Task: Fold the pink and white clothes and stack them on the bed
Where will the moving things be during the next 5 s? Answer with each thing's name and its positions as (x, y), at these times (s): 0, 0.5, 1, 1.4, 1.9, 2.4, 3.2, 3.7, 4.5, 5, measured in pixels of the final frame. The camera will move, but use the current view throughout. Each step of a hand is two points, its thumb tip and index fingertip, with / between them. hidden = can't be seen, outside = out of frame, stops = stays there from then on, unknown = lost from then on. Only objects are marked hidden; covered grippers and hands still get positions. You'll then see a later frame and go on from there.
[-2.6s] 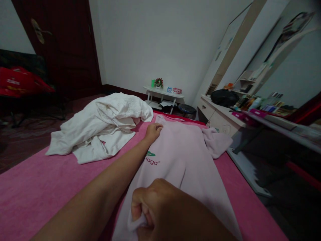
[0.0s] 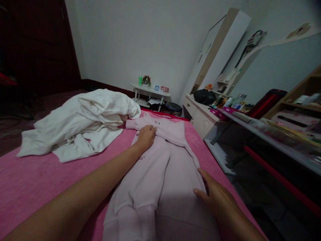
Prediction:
pink sweatshirt with green logo: (166, 164) (162, 159) (152, 159) (154, 156) (156, 154) (154, 159) (151, 166) (148, 163) stops
left hand: (153, 133)/(157, 129) (153, 125)/(157, 124) (140, 106)/(144, 107) (161, 127)/(162, 125) (167, 143)/(164, 131) (166, 143)/(162, 132) (140, 134)/(142, 127) (124, 110)/(120, 109) (140, 107)/(137, 104) (145, 120)/(147, 117)
right hand: (198, 187)/(199, 168) (194, 187)/(196, 163) (169, 187)/(169, 163) (150, 213)/(145, 192) (163, 128)/(163, 123) (161, 129)/(163, 125) (158, 139)/(160, 131) (153, 142)/(156, 134) (154, 143)/(156, 134) (157, 140)/(160, 133)

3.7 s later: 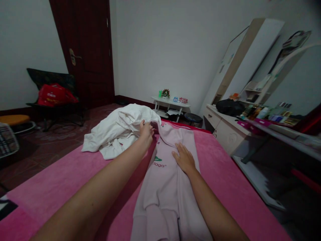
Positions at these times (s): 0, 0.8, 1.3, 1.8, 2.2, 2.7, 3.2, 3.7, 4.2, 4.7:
pink sweatshirt with green logo: (170, 173) (169, 172) (170, 173) (172, 172) (175, 170) (175, 168) (176, 162) (176, 162) (173, 174) (174, 174)
left hand: (150, 121)/(147, 121) (162, 119)/(160, 116) (168, 130)/(170, 128) (170, 157)/(181, 151) (175, 149)/(181, 148) (167, 172)/(182, 178) (181, 164)/(185, 150) (186, 169)/(185, 152) (180, 176)/(185, 165) (173, 183)/(181, 184)
right hand: (174, 152)/(176, 144) (175, 153)/(177, 145) (178, 151)/(181, 144) (190, 149)/(199, 142) (192, 151)/(189, 149) (200, 162)/(194, 161) (190, 131)/(189, 128) (184, 136)/(184, 131) (183, 150)/(180, 143) (190, 207)/(175, 181)

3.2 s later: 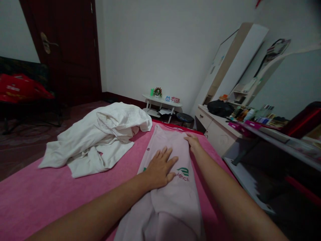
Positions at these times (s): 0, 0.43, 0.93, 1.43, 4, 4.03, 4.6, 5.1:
pink sweatshirt with green logo: (168, 173) (168, 172) (164, 189) (165, 198) (170, 154) (171, 150) (172, 151) (172, 148)
left hand: (174, 177)/(178, 159) (179, 184)/(178, 161) (173, 195)/(179, 178) (164, 212)/(174, 213) unknown
right hand: (184, 135)/(183, 131) (177, 140)/(177, 134) (175, 158)/(172, 149) outside/(167, 211) (184, 136)/(184, 137) (186, 134)/(187, 134) (203, 177)/(193, 171) (173, 155)/(173, 145)

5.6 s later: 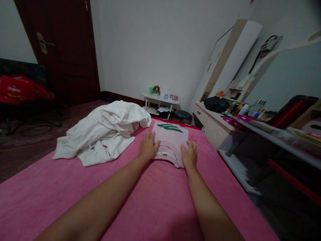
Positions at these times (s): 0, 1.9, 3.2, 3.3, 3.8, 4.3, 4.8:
pink sweatshirt with green logo: (170, 141) (165, 135) (181, 122) (183, 124) (185, 125) (188, 125) (187, 127)
left hand: (159, 141)/(155, 133) (186, 177)/(186, 166) (187, 179)/(190, 171) (187, 177)/(191, 171) (189, 178)/(191, 172) (189, 176)/(191, 172) (189, 175)/(191, 170)
right hand: (184, 145)/(187, 142) (166, 145)/(173, 134) (194, 128)/(191, 119) (195, 129)/(192, 119) (191, 130)/(188, 123) (192, 133)/(189, 129) (172, 128)/(174, 123)

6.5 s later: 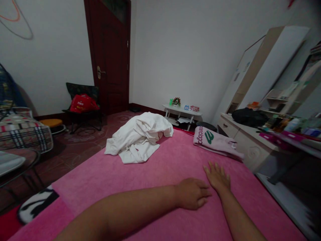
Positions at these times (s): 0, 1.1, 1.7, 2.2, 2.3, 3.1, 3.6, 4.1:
white textured shirt: (155, 124) (179, 156) (186, 187) (187, 184) (188, 183) (199, 186) (202, 193) (189, 177)
left hand: (208, 204)/(213, 197) (196, 204)/(203, 208) (183, 166)/(183, 151) (159, 138)/(160, 139) (159, 138)/(159, 138) (212, 187)/(225, 185) (187, 182)/(186, 166) (162, 141)/(162, 138)
right hand: (205, 166)/(211, 162) (211, 166)/(210, 165) (209, 165)/(206, 165) (207, 158)/(205, 161) (213, 157)/(210, 157) (230, 154)/(234, 152) (224, 162)/(221, 152) (217, 175)/(211, 162)

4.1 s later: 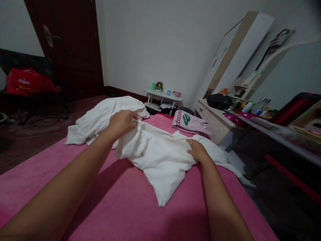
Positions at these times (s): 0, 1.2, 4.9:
white textured shirt: (166, 155) (172, 154) (160, 127)
left hand: (136, 123)/(137, 121) (149, 184)/(167, 186) (126, 109)/(126, 112)
right hand: (189, 151)/(186, 140) (194, 147)/(195, 141) (196, 125)/(196, 127)

